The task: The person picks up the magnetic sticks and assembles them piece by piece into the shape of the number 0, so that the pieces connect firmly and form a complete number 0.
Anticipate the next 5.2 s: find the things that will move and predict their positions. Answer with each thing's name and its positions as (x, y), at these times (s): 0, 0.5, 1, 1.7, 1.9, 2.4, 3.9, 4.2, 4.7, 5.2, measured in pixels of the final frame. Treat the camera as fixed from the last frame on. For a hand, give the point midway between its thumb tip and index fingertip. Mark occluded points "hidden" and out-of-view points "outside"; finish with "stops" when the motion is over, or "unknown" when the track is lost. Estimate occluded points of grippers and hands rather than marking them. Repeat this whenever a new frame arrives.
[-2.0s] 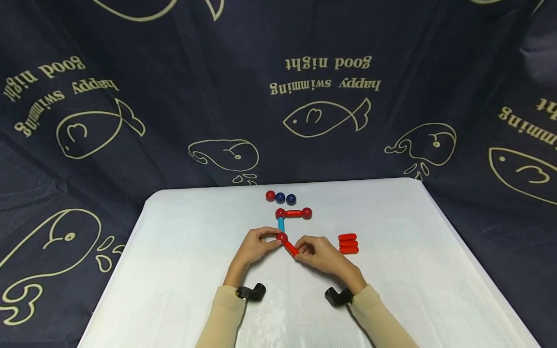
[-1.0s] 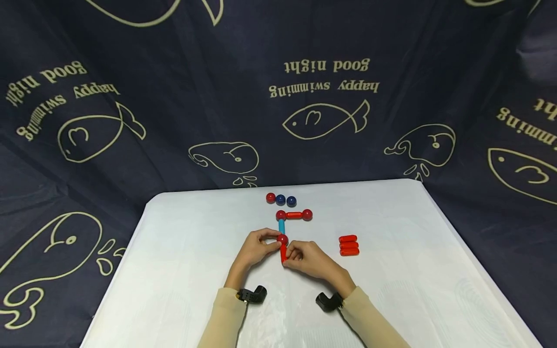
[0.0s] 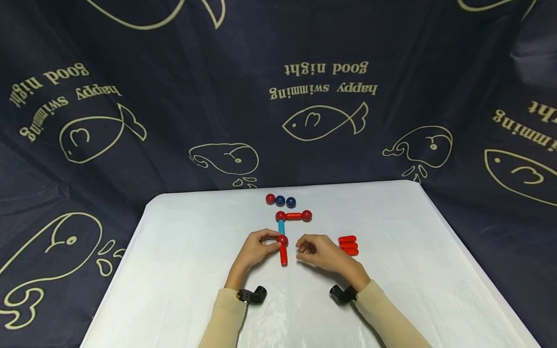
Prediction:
dark blue magnetic ball: (291, 202) (291, 202) (291, 202) (290, 202) (290, 202) (291, 201) (297, 210) (294, 221) (290, 236) (286, 255)
right hand: (297, 254) (295, 224) (295, 203) (293, 201) (292, 201) (293, 200) (299, 211) (295, 221) (292, 237) (287, 257)

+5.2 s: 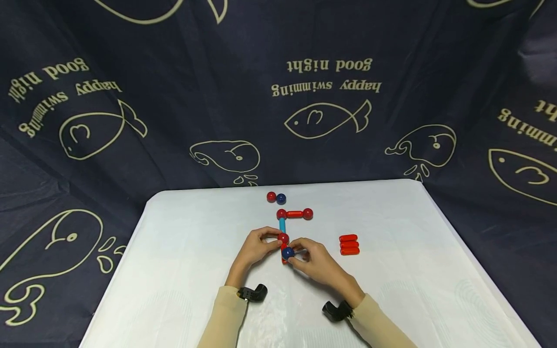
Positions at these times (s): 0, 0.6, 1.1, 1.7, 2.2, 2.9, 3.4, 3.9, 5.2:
dark blue magnetic ball: (287, 253) (287, 268) (285, 269) (285, 269) (288, 271) (285, 269) stops
red magnetic stick: (348, 238) (348, 238) (348, 238) (348, 238) (348, 238) (348, 238) (348, 237) (348, 236) (330, 238)
left hand: (282, 239) (282, 240) (282, 239) (281, 240) (285, 254) (287, 270) stops
right hand: (288, 256) (288, 270) (285, 272) (287, 272) (314, 250) (348, 234) (351, 236) (349, 235) (331, 240)

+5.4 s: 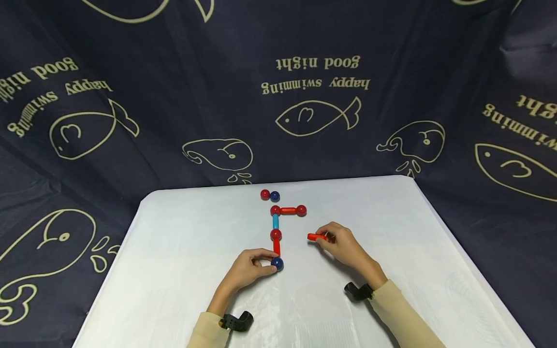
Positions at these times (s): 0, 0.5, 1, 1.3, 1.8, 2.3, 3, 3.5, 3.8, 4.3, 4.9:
red magnetic stick: (317, 237) (309, 245) (305, 249) (301, 255) (295, 264) stops
right hand: (317, 240) (310, 247) (305, 251) (301, 258) (296, 265) (294, 266) (294, 256) (284, 223) (281, 207) (275, 195) (274, 194)

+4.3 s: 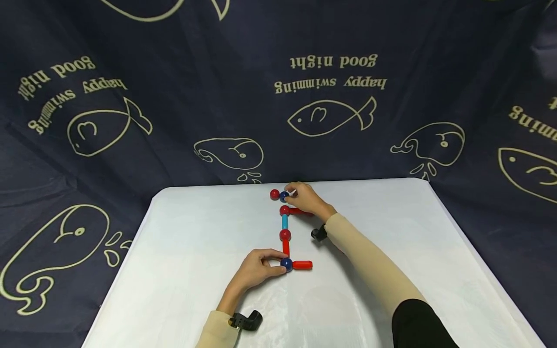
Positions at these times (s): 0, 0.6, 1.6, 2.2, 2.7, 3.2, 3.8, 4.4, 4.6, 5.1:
dark blue magnetic ball: (285, 196) (284, 196) (292, 196) (306, 217) (314, 237) (324, 245) (324, 253) (322, 257) stops
right hand: (285, 195) (284, 195) (293, 196) (306, 218) (315, 238) (325, 247) (326, 256) (324, 261) stops

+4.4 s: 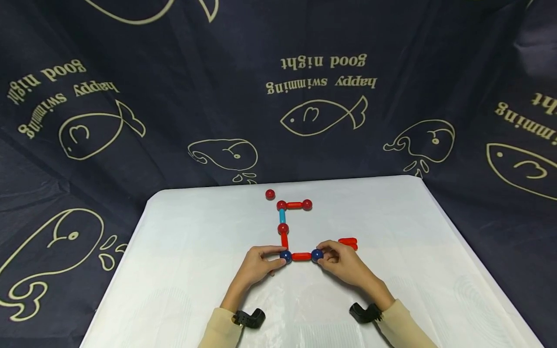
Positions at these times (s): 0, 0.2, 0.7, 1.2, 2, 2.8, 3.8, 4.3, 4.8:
red magnetic stick: (347, 241) (347, 241) (347, 241) (346, 240) (345, 239) (348, 235) (345, 233) (340, 229) (335, 228)
right hand: (319, 259) (318, 259) (319, 259) (329, 247) (346, 235) (345, 236) (342, 233) (338, 229) (335, 226)

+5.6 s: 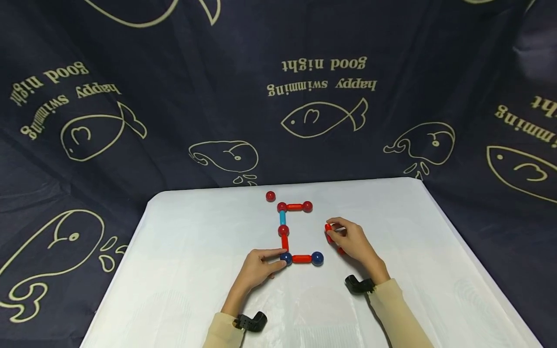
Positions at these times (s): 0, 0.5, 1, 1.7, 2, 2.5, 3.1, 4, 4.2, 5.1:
red magnetic stick: (329, 233) (322, 235) (318, 237) (314, 242) stops
left hand: (287, 259) (286, 259) (287, 259) (287, 259) (287, 259) (287, 259) (287, 259) (278, 241) (272, 229) (268, 194)
right hand: (328, 229) (322, 231) (318, 233) (315, 238) (315, 239) (317, 253) (316, 258) stops

